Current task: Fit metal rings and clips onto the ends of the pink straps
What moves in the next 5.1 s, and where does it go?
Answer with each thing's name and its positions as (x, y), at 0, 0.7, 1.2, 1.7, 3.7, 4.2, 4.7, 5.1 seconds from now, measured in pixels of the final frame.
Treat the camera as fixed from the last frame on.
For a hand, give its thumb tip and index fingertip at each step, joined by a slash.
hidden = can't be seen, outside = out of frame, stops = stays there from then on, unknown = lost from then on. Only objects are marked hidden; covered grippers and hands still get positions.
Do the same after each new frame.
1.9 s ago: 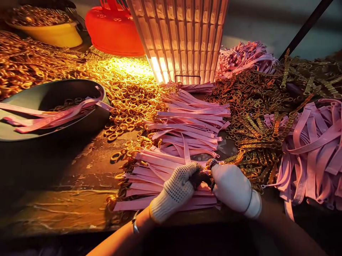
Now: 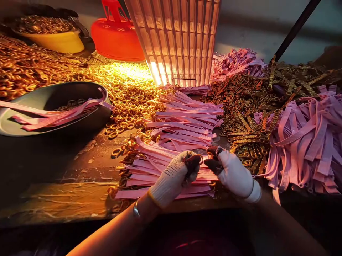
pink strap: hidden hidden (185, 126) (173, 136) (157, 151) stops
brass metal clip: (209, 156) (212, 171) (212, 158) (198, 159) (226, 163) hidden hidden hidden
brass metal clip: hidden hidden hidden hidden hidden (256, 128) (201, 155) (203, 153)
small bunch of brass rings: hidden hidden hidden hidden hidden (184, 161) (192, 166) hidden
left hand: (201, 155)/(198, 165) (213, 155)/(213, 160) (203, 134)/(205, 135) (197, 154)/(191, 163) unknown
right hand: (208, 161)/(203, 153) (222, 179)/(216, 175) (224, 170)/(212, 158) (207, 162)/(204, 163) unknown

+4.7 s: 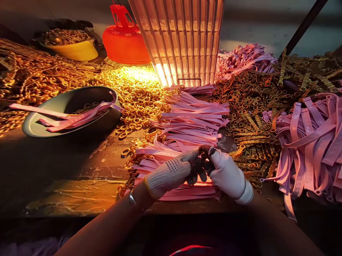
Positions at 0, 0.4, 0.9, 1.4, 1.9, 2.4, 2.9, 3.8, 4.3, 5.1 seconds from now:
pink strap: hidden hidden hidden hidden (180, 128) (176, 138) (180, 139) (184, 159) (170, 153) (170, 153)
brass metal clip: (206, 156) (208, 155) (213, 162) (228, 149) (227, 156) (210, 156) (207, 158) (230, 163) (228, 160) hidden
brass metal clip: hidden hidden hidden hidden hidden hidden hidden hidden (240, 130) (216, 166)
small bunch of brass rings: (197, 168) hidden hidden hidden hidden hidden hidden hidden (192, 160) (201, 175)
left hand: (208, 163)/(213, 160) (206, 160)/(201, 163) (212, 157)/(204, 164) (198, 126)/(203, 124) (196, 125)/(200, 123) (201, 152)/(197, 160) (202, 162)/(201, 170) (151, 151)/(158, 148) (197, 149)/(206, 149) (211, 170)/(210, 145)
right hand: (212, 165)/(199, 148) (212, 164)/(205, 148) (214, 170)/(215, 173) (232, 163)/(222, 155) (228, 170)/(224, 169) (216, 169)/(208, 165) (216, 169)/(210, 168) (240, 164)/(235, 163) (241, 131)/(239, 131) (212, 170)/(201, 158)

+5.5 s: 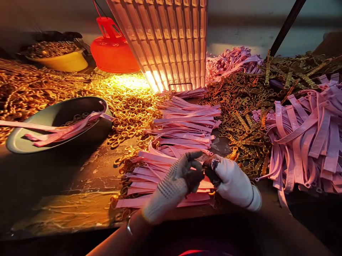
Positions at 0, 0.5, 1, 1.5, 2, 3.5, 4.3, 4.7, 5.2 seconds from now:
pink strap: hidden (181, 141) (178, 135) (175, 143) (178, 147) (159, 156) (159, 156) hidden hidden
brass metal clip: (207, 166) (217, 150) (216, 150) (197, 166) (201, 170) hidden hidden hidden hidden
brass metal clip: hidden hidden hidden hidden hidden (207, 156) (207, 173) (223, 146) (212, 153)
left hand: (204, 165)/(201, 154) (206, 142)/(211, 138) (194, 142)/(194, 145) (195, 170)/(193, 176) (197, 173)/(196, 182) (199, 156)/(192, 138) (204, 164)/(204, 155) (206, 152)/(209, 150) (194, 151)/(194, 153)
right hand: (209, 171)/(203, 169) (218, 161)/(213, 156) (221, 164)/(210, 153) (205, 167)/(202, 170) (207, 174)/(205, 176) (205, 162)/(200, 148) (213, 181)/(212, 179) (223, 155)/(218, 154) (219, 164)/(209, 153)

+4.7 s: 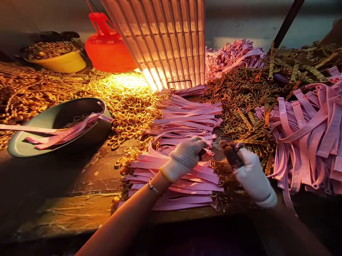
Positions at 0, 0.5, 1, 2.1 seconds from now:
pink strap: (179, 146) (172, 147) (165, 153) (172, 151)
brass metal clip: (224, 146) (214, 154) (206, 162) (207, 166)
left hand: (207, 152)/(211, 150) (195, 152)/(195, 154) (200, 157)/(194, 168) (202, 166)/(202, 173)
right hand: (225, 156)/(219, 155) (221, 165)/(210, 154) (213, 166)/(211, 172) (214, 171)/(213, 176)

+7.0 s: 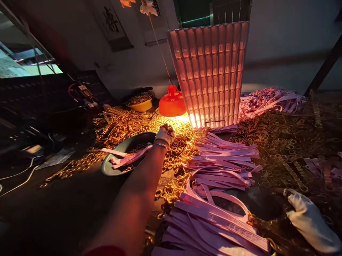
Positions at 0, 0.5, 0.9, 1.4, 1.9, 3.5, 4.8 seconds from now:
pink strap: hidden hidden hidden hidden hidden (203, 197) (225, 213)
brass metal clip: hidden (249, 172) (242, 176) (250, 182) (244, 179) (243, 200) (263, 228)
handful of brass rings: (169, 131) (204, 159) (213, 176) (229, 205) (228, 194) (227, 215) hidden
left hand: (169, 119)/(174, 120) (206, 147)/(211, 149) unknown
right hand: (290, 205)/(277, 194) (251, 182)/(240, 170) (232, 189)/(230, 178) (241, 188)/(242, 177) (239, 189)/(243, 192) (251, 213)/(247, 211) (282, 242)/(279, 244)

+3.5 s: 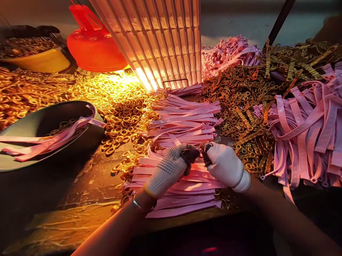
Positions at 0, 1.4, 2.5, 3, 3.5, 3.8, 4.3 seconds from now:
pink strap: (160, 156) (188, 164) (161, 161) hidden hidden hidden hidden
brass metal clip: (204, 150) (220, 165) (217, 164) hidden hidden hidden hidden
brass metal clip: hidden hidden (202, 138) (209, 137) (208, 149) (219, 133) (210, 140)
handful of brass rings: (187, 164) hidden (190, 168) (193, 154) (192, 161) (187, 157) (180, 150)
right hand: (210, 157)/(208, 157) (231, 168)/(229, 170) (204, 146)/(195, 142) (202, 141)/(201, 138) (209, 155)/(210, 158) (223, 142)/(215, 137) (215, 151)/(205, 144)

